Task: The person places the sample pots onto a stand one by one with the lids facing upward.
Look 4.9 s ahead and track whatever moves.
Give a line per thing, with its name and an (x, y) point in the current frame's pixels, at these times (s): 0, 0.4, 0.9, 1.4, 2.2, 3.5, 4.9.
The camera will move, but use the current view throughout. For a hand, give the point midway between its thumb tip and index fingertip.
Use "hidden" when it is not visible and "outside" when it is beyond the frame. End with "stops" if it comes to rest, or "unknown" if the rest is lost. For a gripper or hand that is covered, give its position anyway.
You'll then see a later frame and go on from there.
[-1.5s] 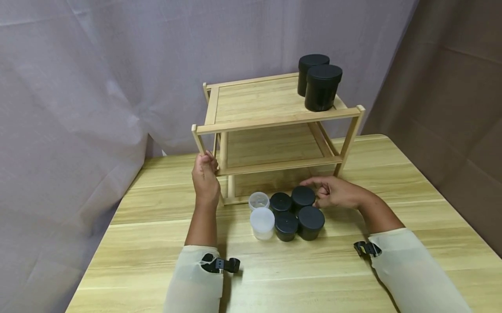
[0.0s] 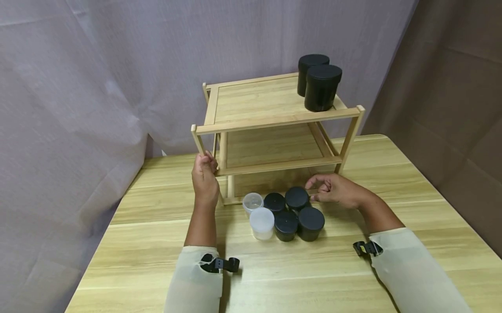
large black lidded pot: (296, 199) (299, 202) (299, 202) (299, 202) (299, 202) (302, 193) (300, 190)

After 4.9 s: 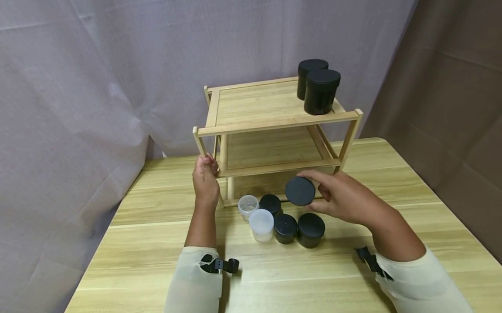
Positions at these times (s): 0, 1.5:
right hand: (308, 193) (315, 179)

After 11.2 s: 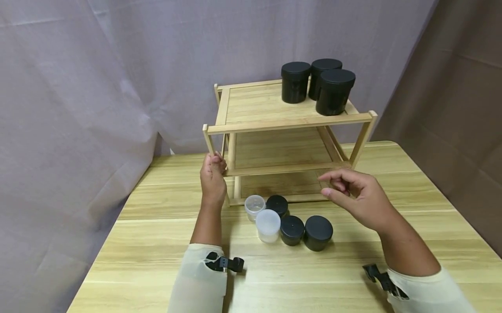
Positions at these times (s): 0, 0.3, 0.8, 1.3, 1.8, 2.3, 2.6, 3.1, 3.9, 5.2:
large black lidded pot: (318, 233) (318, 233) (318, 233) (318, 233) (318, 233) (318, 234) (318, 234) (318, 233) (320, 227) (322, 215)
right hand: (329, 187) (325, 199) (323, 204) (324, 214) (326, 223) (328, 230) (329, 230) (328, 229) (330, 222) (332, 210)

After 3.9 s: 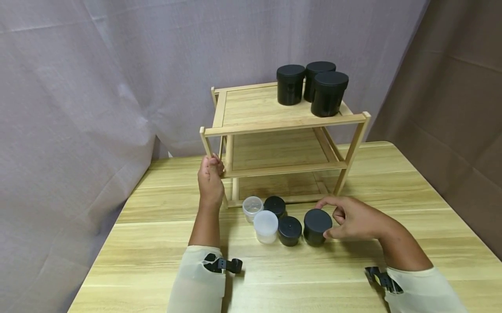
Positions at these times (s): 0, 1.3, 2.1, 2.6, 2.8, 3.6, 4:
large black lidded pot: (317, 227) (318, 215) (318, 209) (318, 204) (319, 201) (318, 184) (321, 176)
right hand: (327, 222) (329, 210) (330, 204) (331, 197) (330, 192) (330, 173) (334, 164)

